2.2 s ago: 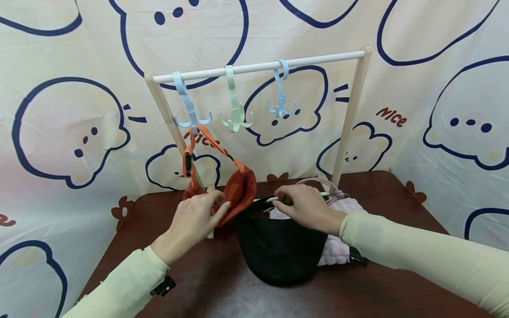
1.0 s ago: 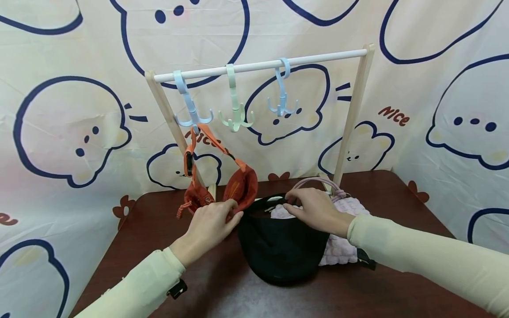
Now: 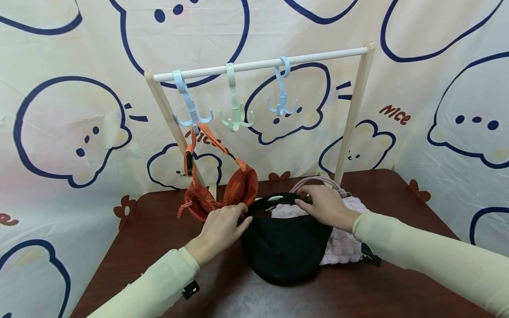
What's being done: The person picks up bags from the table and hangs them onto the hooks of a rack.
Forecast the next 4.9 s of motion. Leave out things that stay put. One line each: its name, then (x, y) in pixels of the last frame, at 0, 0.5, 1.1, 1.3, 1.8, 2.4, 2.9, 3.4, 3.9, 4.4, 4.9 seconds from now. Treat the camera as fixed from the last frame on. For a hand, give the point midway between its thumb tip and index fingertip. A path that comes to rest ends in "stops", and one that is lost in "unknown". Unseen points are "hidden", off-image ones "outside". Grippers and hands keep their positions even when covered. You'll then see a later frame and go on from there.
black crescent shoulder bag: (284, 249) (284, 249) (284, 249) (284, 249) (287, 249) (288, 249) (287, 256) (287, 260) (289, 267) (289, 272) (289, 274)
left hand: (245, 216) (251, 218) (251, 219) (250, 217) (246, 216) (246, 214) (246, 215) (244, 222) (244, 228) stops
right hand: (291, 198) (297, 199) (301, 202) (302, 202) (305, 202) (303, 202) (302, 206) (301, 205) (300, 202) (300, 203) (301, 207)

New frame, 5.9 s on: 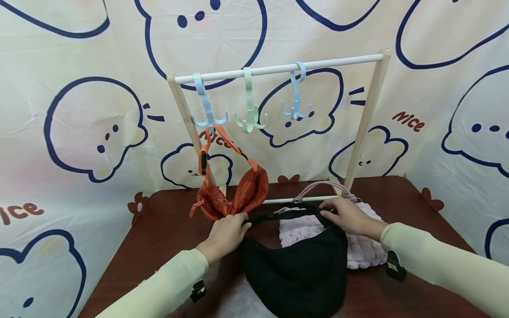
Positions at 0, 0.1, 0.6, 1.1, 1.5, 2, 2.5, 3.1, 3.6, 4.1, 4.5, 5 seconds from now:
left hand: (245, 225) (246, 225) (246, 220) (245, 218) (245, 217) (247, 215) (248, 212) (248, 211) (245, 210) (246, 206) stops
right hand: (314, 211) (315, 212) (314, 220) (317, 223) (319, 222) (321, 217) (322, 214) (321, 213) (321, 210) stops

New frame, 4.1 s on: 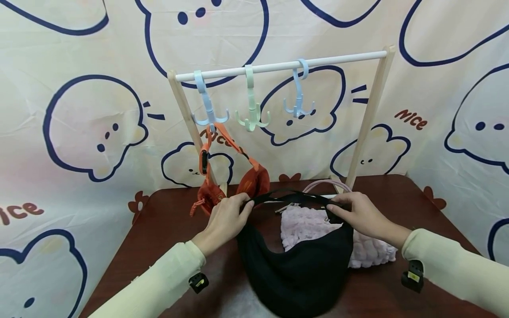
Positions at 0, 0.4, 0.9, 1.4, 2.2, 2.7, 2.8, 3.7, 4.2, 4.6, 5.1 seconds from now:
black crescent shoulder bag: (297, 279) (297, 278) (296, 277) (295, 273) (294, 271) (292, 269) (291, 268) (291, 263) (290, 257) stops
left hand: (247, 206) (248, 205) (249, 202) (248, 198) (247, 197) (247, 195) (247, 194) (246, 189) (248, 185) stops
right hand: (323, 208) (323, 208) (323, 206) (322, 204) (321, 203) (319, 202) (319, 202) (319, 198) (319, 194) (319, 191) (317, 189)

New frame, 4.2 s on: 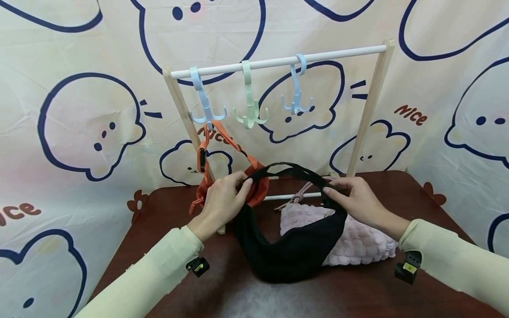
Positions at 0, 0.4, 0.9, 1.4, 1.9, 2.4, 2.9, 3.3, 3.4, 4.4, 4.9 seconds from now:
black crescent shoulder bag: (289, 254) (289, 253) (288, 251) (288, 250) (288, 249) (287, 247) (286, 247) (284, 245) (284, 244) (279, 239) (277, 237)
left hand: (247, 183) (247, 182) (246, 180) (245, 178) (245, 177) (244, 177) (244, 176) (242, 176) (242, 175) (239, 172) (237, 170)
right hand: (318, 191) (318, 188) (316, 187) (317, 186) (315, 184) (313, 183) (312, 181) (311, 180) (311, 180) (305, 176) (302, 175)

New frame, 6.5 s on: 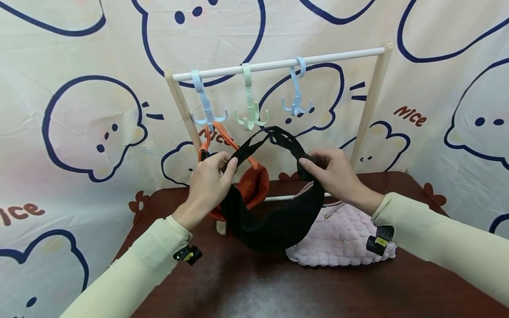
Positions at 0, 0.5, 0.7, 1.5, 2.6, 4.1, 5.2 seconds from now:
black crescent shoulder bag: (271, 227) (267, 225) (266, 225) (262, 221) (258, 219) (253, 216) (253, 221)
left hand: (231, 163) (226, 159) (225, 157) (221, 150) (217, 143) (213, 143) (216, 152)
right hand: (295, 164) (291, 164) (289, 162) (281, 152) (275, 145) (269, 145) (267, 154)

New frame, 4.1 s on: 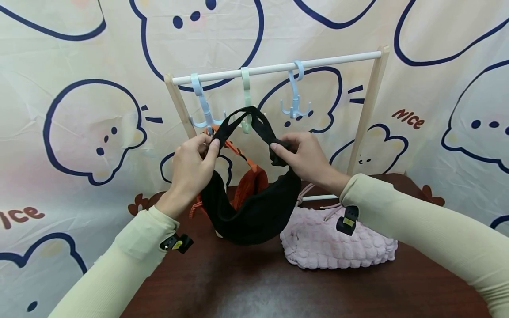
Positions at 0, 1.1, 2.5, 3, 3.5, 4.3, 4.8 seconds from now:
black crescent shoulder bag: (252, 218) (252, 223) (253, 230) stops
left hand: (212, 145) (215, 155) (223, 167) (225, 170) (228, 173) (230, 178) (229, 180)
right hand: (267, 148) (266, 157) (266, 171) (263, 174) (261, 175) stops

